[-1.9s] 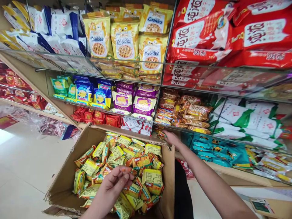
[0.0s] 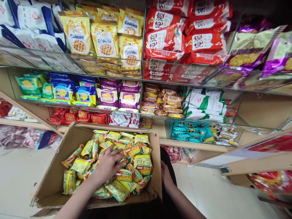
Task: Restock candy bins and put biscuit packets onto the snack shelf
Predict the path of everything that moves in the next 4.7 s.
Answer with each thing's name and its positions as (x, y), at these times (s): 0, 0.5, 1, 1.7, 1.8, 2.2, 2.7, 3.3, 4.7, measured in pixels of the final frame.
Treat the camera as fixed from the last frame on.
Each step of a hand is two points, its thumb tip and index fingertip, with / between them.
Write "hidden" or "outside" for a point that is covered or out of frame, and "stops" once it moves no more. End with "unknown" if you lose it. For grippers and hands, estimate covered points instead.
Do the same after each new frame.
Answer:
teal snack packet: (206, 132) (206, 132) (206, 132) (206, 131) (205, 131) (185, 139) (164, 154) (200, 129) (207, 130)
left hand: (124, 163)/(125, 159) (125, 163)/(126, 159) (125, 162)/(126, 159) (125, 162)/(126, 158) (125, 162)/(126, 158) (140, 155)/(143, 146) (166, 159)/(165, 158) (150, 165)/(151, 164) (136, 160)/(139, 158)
right hand: (155, 163)/(152, 162) (188, 137)/(186, 133) (185, 124)/(186, 123) (188, 125)/(187, 125) (191, 126)/(189, 126) (185, 144)/(185, 146) (170, 157)/(170, 148) (199, 132)/(201, 130) (192, 127)/(190, 126)

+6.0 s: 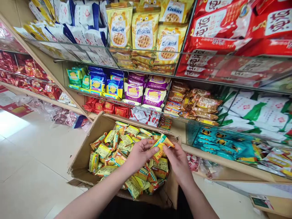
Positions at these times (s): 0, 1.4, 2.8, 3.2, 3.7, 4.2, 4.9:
yellow-orange biscuit packet: hidden hidden (121, 138) (150, 144) (164, 158) (187, 131) hidden
left hand: (162, 149)/(157, 144) (122, 140)/(121, 134) (119, 137)/(114, 127) (146, 140)/(145, 135) (164, 162)/(164, 158) (130, 142)/(128, 139) (118, 145)/(117, 144)
right hand: (163, 147)/(163, 142) (166, 127)/(164, 123) (189, 151)/(190, 146) (152, 152)/(154, 147) (163, 164)/(165, 148) (194, 134)/(196, 131) (164, 130)/(165, 127)

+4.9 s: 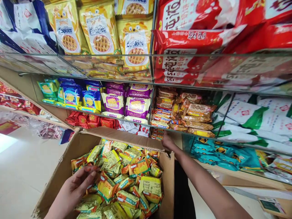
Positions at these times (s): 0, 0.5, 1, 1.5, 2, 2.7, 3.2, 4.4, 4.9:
yellow-orange biscuit packet: hidden hidden hidden hidden (101, 147) (145, 188) (184, 151) hidden hidden
left hand: (97, 175)/(99, 170) (102, 174)/(103, 171) (103, 168)/(107, 162) (117, 150)/(121, 144) (108, 157)/(109, 160) (141, 194)/(143, 181) (132, 147)/(131, 136) (133, 151)/(129, 145) (119, 155)/(127, 147)
right hand: (158, 141)/(159, 137) (157, 143)/(158, 136) (161, 141)/(162, 134) (181, 167)/(181, 164) (184, 181)/(183, 174) (156, 179)/(152, 182) (190, 156)/(192, 151) (177, 164)/(178, 158) (133, 161)/(132, 154)

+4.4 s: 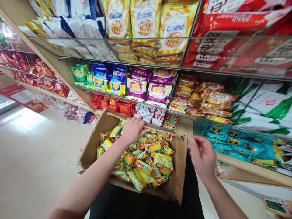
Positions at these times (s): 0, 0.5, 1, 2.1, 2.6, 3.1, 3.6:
yellow-orange biscuit packet: hidden hidden (147, 146) (173, 127) hidden hidden hidden
yellow biscuit packet: (163, 162) (163, 162) (163, 162) (163, 162) (163, 162) (154, 159) (156, 162)
left hand: (149, 129)/(144, 125) (139, 130)/(146, 124) (144, 144)/(146, 137) (147, 131)/(146, 127) (147, 130)/(145, 126) (147, 133)/(145, 129) (145, 141)/(151, 134)
right hand: (190, 141)/(190, 138) (148, 139)/(147, 133) (153, 145)/(154, 144) (172, 129)/(171, 126) (172, 128)/(171, 125) (157, 165)/(153, 153) (154, 165)/(154, 154)

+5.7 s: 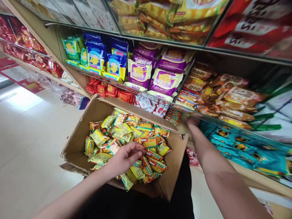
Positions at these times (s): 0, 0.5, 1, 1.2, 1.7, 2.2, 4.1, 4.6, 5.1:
yellow-orange biscuit packet: hidden hidden (121, 124) (134, 135) (153, 151) (166, 165) hidden hidden hidden
left hand: (143, 154)/(144, 151) (138, 148)/(142, 147) (124, 125)/(126, 123) (127, 131)/(128, 133) (150, 150)/(149, 140) (166, 178)/(161, 173) (135, 135)/(138, 126) stops

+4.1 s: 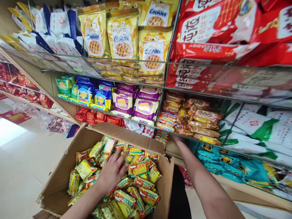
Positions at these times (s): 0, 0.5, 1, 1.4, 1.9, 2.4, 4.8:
yellow-orange biscuit packet: (138, 168) (138, 168) (138, 168) (138, 168) (138, 168) (146, 183) hidden
left hand: (126, 163)/(129, 153) (126, 163)/(128, 152) (126, 165)/(128, 152) (125, 166)/(128, 153) (126, 167)/(128, 154) (126, 165)/(130, 157) (134, 172)/(134, 163)

